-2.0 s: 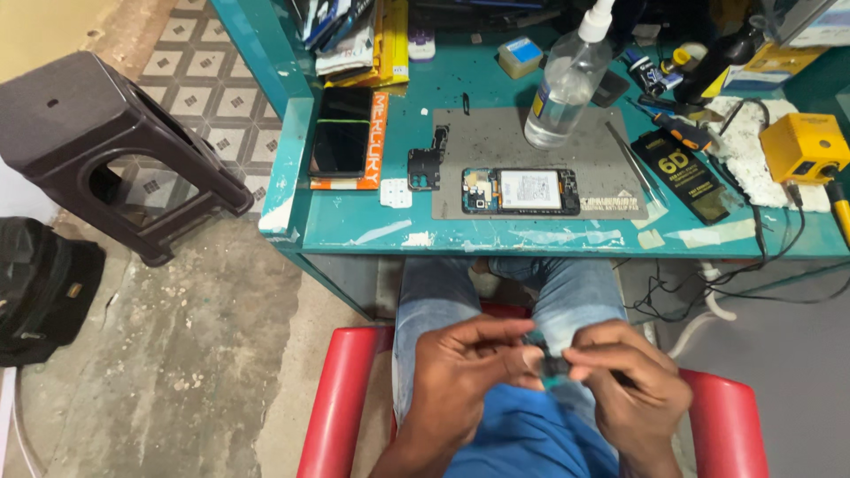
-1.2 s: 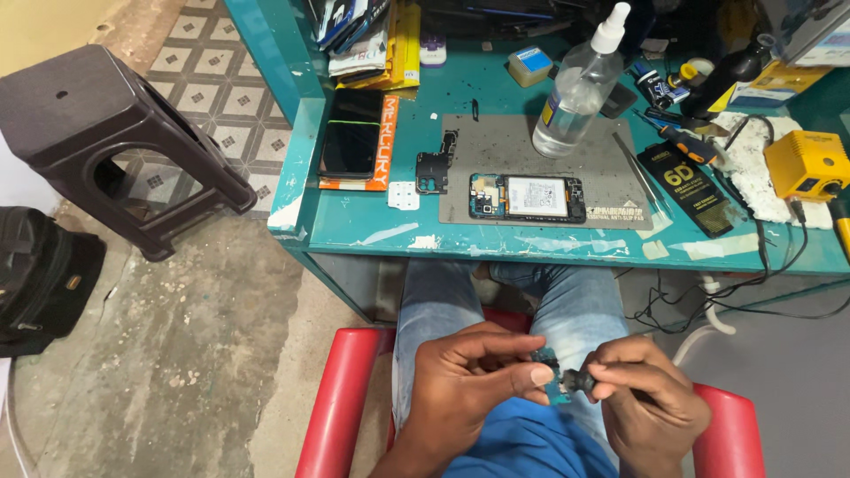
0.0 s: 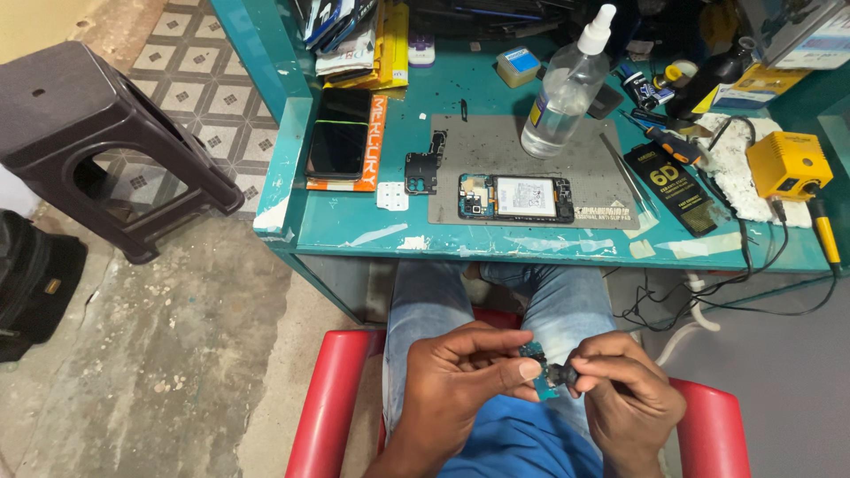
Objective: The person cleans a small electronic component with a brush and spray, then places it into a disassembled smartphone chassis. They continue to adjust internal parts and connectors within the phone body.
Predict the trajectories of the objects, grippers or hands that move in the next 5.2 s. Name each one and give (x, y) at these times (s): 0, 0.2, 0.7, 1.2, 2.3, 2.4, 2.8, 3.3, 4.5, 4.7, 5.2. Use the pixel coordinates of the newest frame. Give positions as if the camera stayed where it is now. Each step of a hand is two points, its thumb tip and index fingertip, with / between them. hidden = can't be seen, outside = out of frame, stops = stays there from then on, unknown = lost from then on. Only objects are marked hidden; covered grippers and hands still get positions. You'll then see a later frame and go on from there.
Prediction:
small teal circuit board: (541, 372) (542, 372) (538, 367) (538, 362) (516, 320) (516, 318) (518, 321) (504, 324) (535, 345) (522, 349) (507, 330)
green and black brush: (566, 376) (567, 375) (561, 375) (559, 370) (527, 345) (528, 330) (530, 327) (564, 336) (697, 366) (674, 336) (631, 300)
left hand: (528, 366)/(528, 338) (527, 366)/(528, 338) (525, 363)/(525, 336) (526, 358)/(526, 333) (506, 327)/(502, 304) (506, 328)/(505, 306) (513, 328)/(512, 305) (488, 329)/(477, 295) (523, 354)/(532, 328) (517, 354)/(530, 334) (496, 330)/(510, 312)
right hand: (577, 368)/(580, 359) (578, 369)/(581, 359) (572, 367)/(576, 361) (573, 369)/(575, 360) (541, 356)/(545, 334) (541, 349)/(545, 329) (547, 344)/(549, 322) (577, 352)/(580, 322) (565, 379)/(563, 362) (564, 373)/(555, 366) (530, 344)/(528, 336)

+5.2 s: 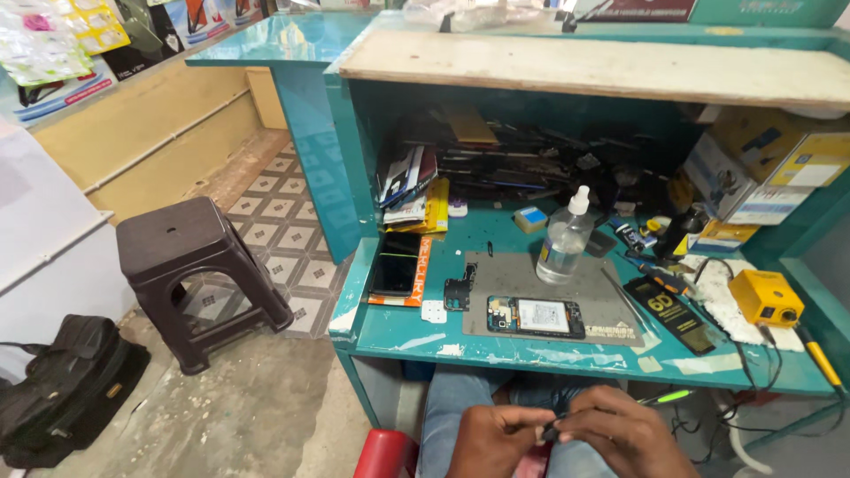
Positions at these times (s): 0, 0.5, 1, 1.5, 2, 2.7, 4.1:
small teal circuit board: (549, 429) (546, 405) (538, 372) (541, 372) (539, 372) (550, 391) (548, 390)
green and black brush: (648, 402) (619, 365) (606, 334) (606, 327) (640, 341) (603, 414) (592, 384)
left hand: (539, 428)/(550, 413) (537, 403)/(544, 396) (527, 372)/(533, 366) (529, 374)/(537, 367) (526, 374)/(533, 367) (537, 392)/(540, 379) (534, 387)/(544, 388)
right hand: (569, 440)/(566, 430) (572, 408)/(559, 395) (569, 365)/(556, 352) (565, 364)/(553, 348) (582, 356)/(575, 335) (565, 408)/(564, 401) (564, 398)/(563, 360)

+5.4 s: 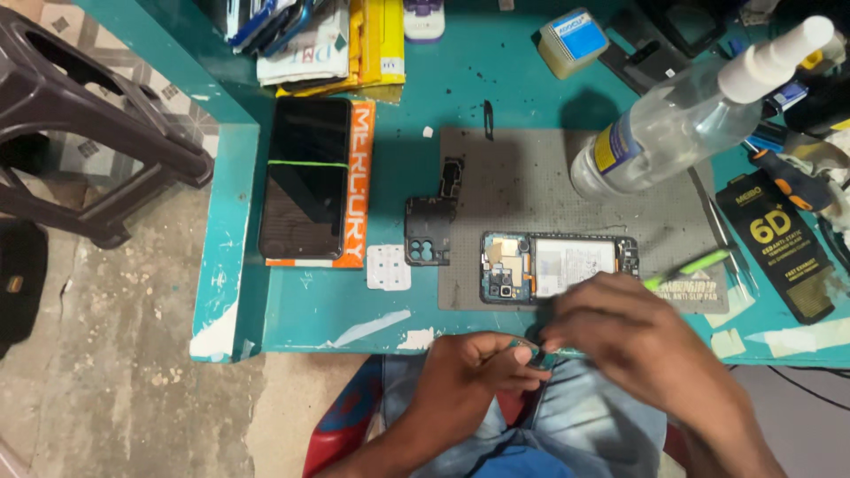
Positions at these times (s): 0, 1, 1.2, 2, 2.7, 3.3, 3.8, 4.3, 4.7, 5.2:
small teal circuit board: (542, 355) (546, 347) (540, 352) (552, 355) (561, 340) (558, 361) (566, 366) (562, 371) (589, 357) (628, 249)
green and black brush: (657, 280) (683, 289) (663, 309) (731, 325) (700, 235) stops
left hand: (525, 345)/(538, 359) (521, 353)/(533, 347) (512, 366)/(530, 340) (524, 377)/(527, 364) (521, 350)/(541, 338) (543, 393)/(557, 370) (529, 397)/(539, 371) (540, 403)/(550, 378) (573, 398)/(587, 375) (585, 287)/(602, 252)
right hand: (579, 338)/(563, 330) (568, 335)/(559, 322) (561, 362)/(558, 344) (601, 340)/(599, 324) (596, 359)/(601, 314) (572, 384)/(578, 334) (567, 405)/(583, 346) (555, 410)/(576, 354) (598, 393)/(602, 342) (637, 273)/(643, 242)

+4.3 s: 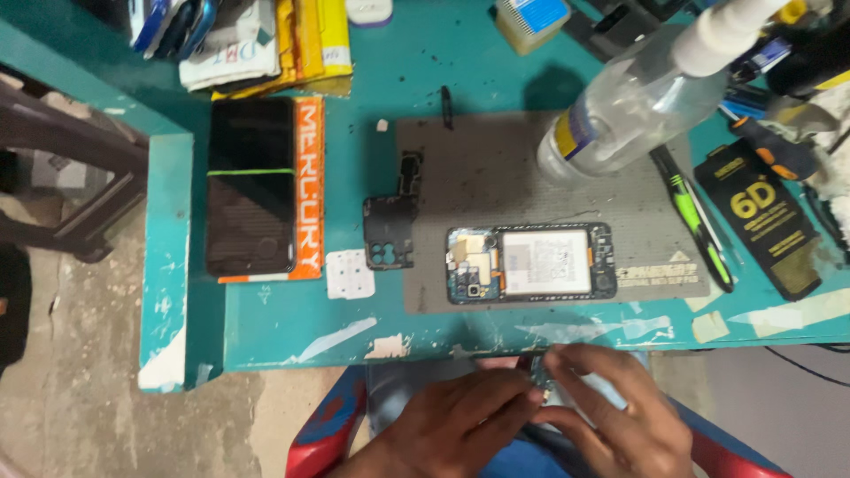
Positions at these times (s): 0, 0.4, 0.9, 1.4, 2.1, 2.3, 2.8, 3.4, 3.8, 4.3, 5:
small teal circuit board: (542, 378) (569, 363) (609, 240) (602, 237) (600, 240) (601, 238) (600, 239) (598, 242) stops
left hand: (518, 417)/(527, 390) (554, 408)/(567, 383) (564, 286)/(579, 248) (576, 282)/(567, 257) (578, 285)/(563, 263) (575, 285)/(562, 265) (575, 281)/(564, 257) (573, 282)/(563, 259) (564, 285)/(562, 262) (562, 287)/(561, 261) (594, 308)/(595, 251)
right hand: (538, 417)/(556, 358) (579, 402)/(581, 348) (620, 266)/(624, 233) (612, 264)/(612, 227) (615, 259)/(608, 234) (615, 259)/(610, 232) (611, 260)/(608, 230) (629, 260)/(608, 238) (618, 257)/(609, 235) (619, 256)/(614, 246) (621, 265)/(622, 261)

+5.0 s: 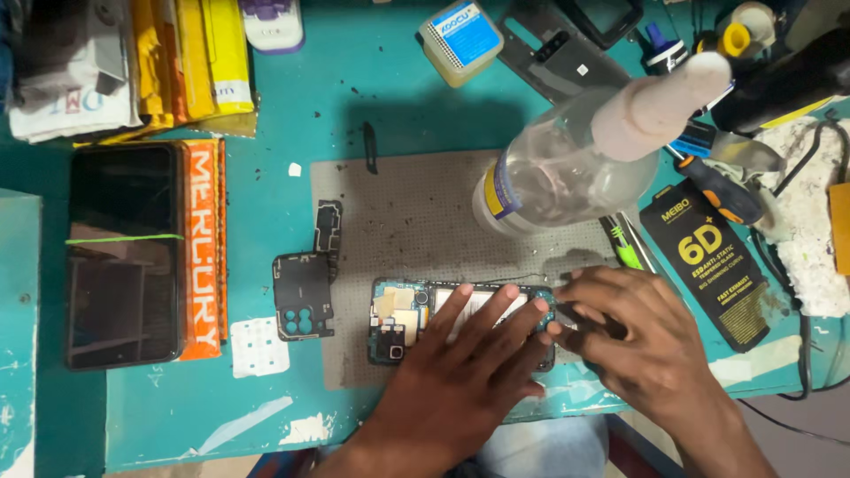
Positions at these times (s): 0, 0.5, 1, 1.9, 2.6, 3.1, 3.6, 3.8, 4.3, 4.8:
left hand: (540, 395)/(543, 330) (541, 388)/(547, 329) (542, 394)/(550, 336) (527, 391)/(539, 333) (527, 381)/(536, 339) (524, 384)/(533, 335) (524, 367)/(517, 342) (538, 390)/(533, 349) (494, 303)/(502, 284) (495, 298)/(488, 282)
right hand: (572, 337)/(573, 336) (589, 343)/(565, 324) (583, 345)/(566, 328) (587, 344)/(573, 331) (617, 354)/(596, 332) (595, 355)/(575, 335) (587, 344)/(567, 325) (585, 348)/(566, 327) (588, 355)/(566, 324) (576, 333)/(563, 310)

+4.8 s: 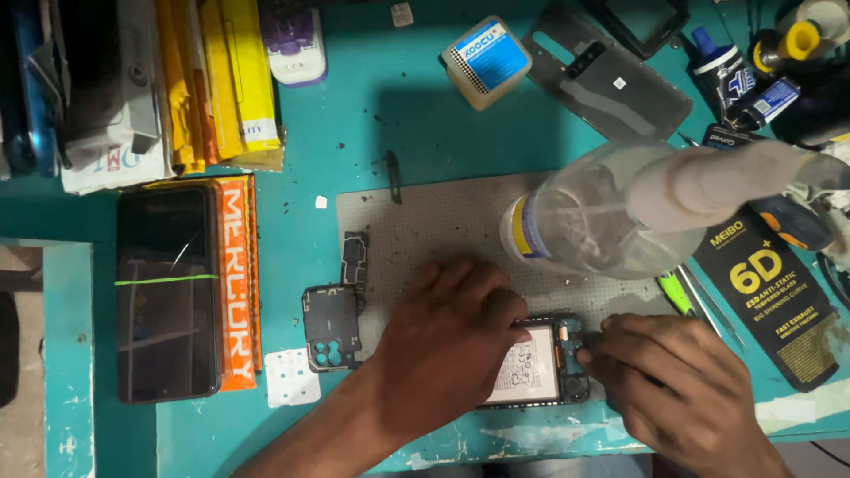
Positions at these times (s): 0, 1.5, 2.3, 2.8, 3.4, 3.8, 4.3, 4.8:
left hand: (520, 340)/(511, 323) (492, 334)/(534, 325) (493, 328)/(531, 321) (495, 331)/(529, 317) (511, 340)/(525, 335) (531, 332)/(519, 335) (533, 329)/(528, 332) (541, 338)/(532, 335)
right hand: (609, 377)/(593, 354) (587, 341)/(574, 298) (572, 327)/(566, 289) (563, 335)/(571, 297) (582, 336)/(582, 305) (569, 383)/(578, 359) (574, 384)/(581, 363) (567, 379)/(576, 358)

